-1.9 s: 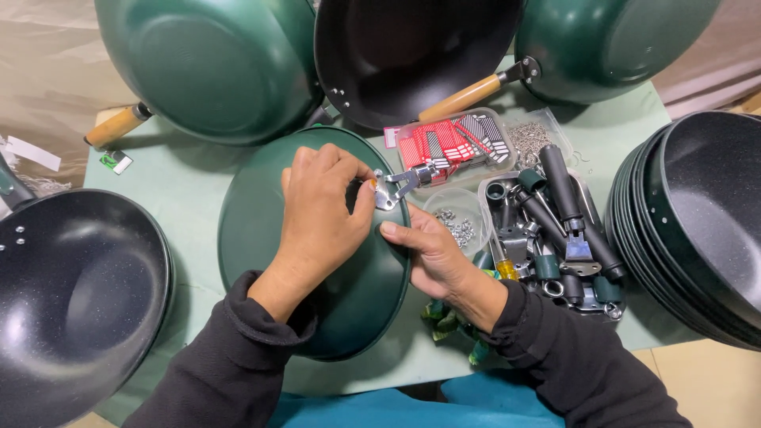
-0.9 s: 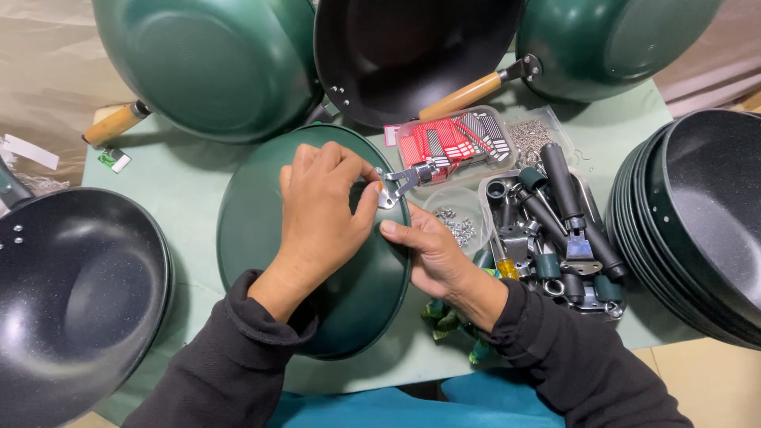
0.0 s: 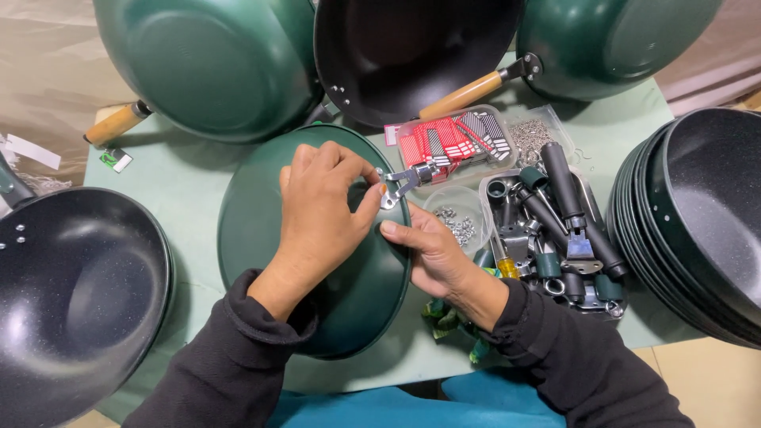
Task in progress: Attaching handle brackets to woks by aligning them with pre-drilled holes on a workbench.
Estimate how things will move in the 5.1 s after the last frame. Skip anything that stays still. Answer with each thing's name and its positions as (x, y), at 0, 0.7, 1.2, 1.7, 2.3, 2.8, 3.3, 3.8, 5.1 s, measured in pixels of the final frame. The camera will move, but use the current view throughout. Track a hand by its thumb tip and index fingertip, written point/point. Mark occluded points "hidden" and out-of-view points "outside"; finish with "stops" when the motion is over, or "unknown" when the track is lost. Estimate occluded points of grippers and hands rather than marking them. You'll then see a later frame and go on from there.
green wok with black interior: (314, 241) (314, 242) (314, 243) (313, 243) (295, 257) (226, 308) (258, 266) (284, 263) (304, 253)
metal handle bracket: (402, 183) (402, 185) (401, 186) (402, 186) (381, 197) (255, 232) (129, 295) (162, 322) (190, 332)
left hand: (375, 189)/(371, 188) (374, 188)/(372, 190) (371, 186)/(371, 189) (374, 192)/(371, 194) (353, 200)/(349, 204) (225, 248)/(209, 248) (150, 304)/(156, 304) (194, 315)/(187, 317) (227, 338)/(224, 313)
right hand: (381, 226)/(375, 213) (380, 227)/(377, 215) (377, 228)/(374, 214) (379, 230)/(376, 217) (358, 241)/(357, 226) (245, 328)/(243, 286) (196, 364)/(181, 320) (223, 362)/(202, 323) (272, 339)/(262, 314)

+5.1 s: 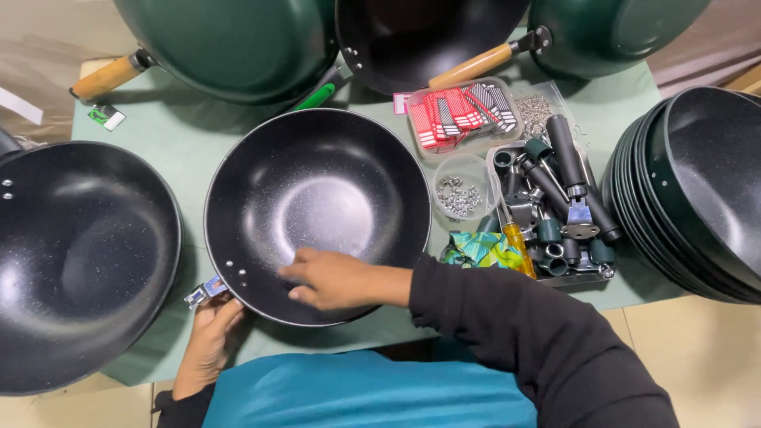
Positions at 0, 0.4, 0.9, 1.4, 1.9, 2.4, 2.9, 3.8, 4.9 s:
left hand: (243, 297)/(237, 274) (237, 297)/(236, 286) (232, 291)/(239, 282) (232, 290)/(239, 279) (231, 289)/(236, 278) (232, 288)/(239, 279) (234, 289)/(242, 280) (235, 289)/(240, 281) (221, 301)/(230, 305)
right hand: (293, 295)/(279, 273) (377, 201)/(371, 200) (474, 183)/(469, 187) (472, 185)/(466, 189) (480, 189)/(463, 185) (475, 191)/(469, 198) (477, 187)/(473, 190) (474, 191)/(466, 193) (302, 254)/(301, 253)

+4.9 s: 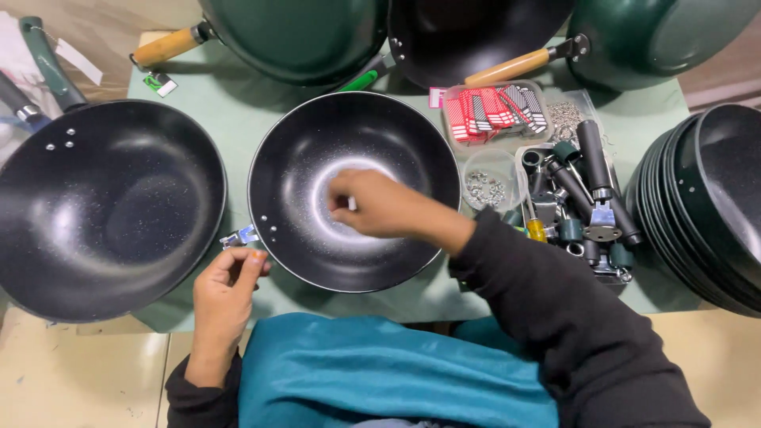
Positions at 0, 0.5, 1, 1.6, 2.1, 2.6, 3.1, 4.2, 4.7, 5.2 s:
left hand: (259, 252)/(265, 258) (266, 242)/(263, 237) (247, 238)/(251, 235) (263, 259)/(270, 251) (254, 257)/(257, 250) (248, 247)/(246, 245) (250, 247)/(247, 247) (251, 249)/(248, 246) stops
right hand: (339, 215)/(338, 214) (270, 237)/(271, 238) (258, 241)/(259, 238) (280, 212)/(279, 212) (278, 225)/(277, 226) (272, 231)/(272, 227) (266, 234)/(267, 230) (273, 237)/(271, 235) (279, 241)/(273, 234) (271, 256)/(273, 235)

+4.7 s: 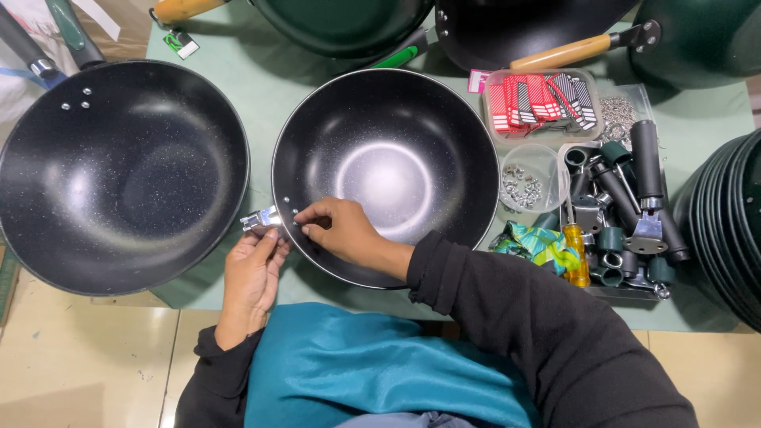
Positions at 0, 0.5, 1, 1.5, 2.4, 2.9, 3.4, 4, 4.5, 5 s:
left hand: (276, 231)/(272, 226) (279, 231)/(274, 226) (285, 225)/(278, 221) stops
right hand: (305, 227)/(299, 219) (297, 243)/(299, 221) (298, 259)/(298, 221) stops

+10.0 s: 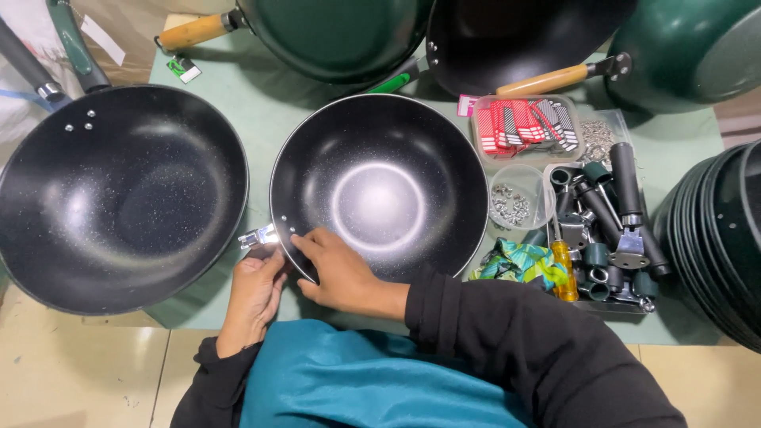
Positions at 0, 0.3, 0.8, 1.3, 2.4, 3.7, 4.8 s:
green wok with black interior: (379, 199) (378, 200) (380, 202) (407, 188) (425, 187) (415, 197) (417, 197)
metal handle bracket: (258, 238) (258, 238) (260, 236) (319, 139) (529, 113) (521, 135) (521, 136)
left hand: (287, 244)/(284, 243) (290, 244)/(282, 240) (293, 245)/(280, 245) (346, 183)/(333, 179) (508, 152)/(510, 142) (501, 162)/(495, 158) (500, 165)/(497, 160)
right hand: (302, 281)/(296, 241) (304, 279)/(297, 242) (322, 284)/(304, 253) (359, 230)/(347, 184) (504, 187)/(493, 156) (493, 201)/(485, 171) (496, 199)/(487, 169)

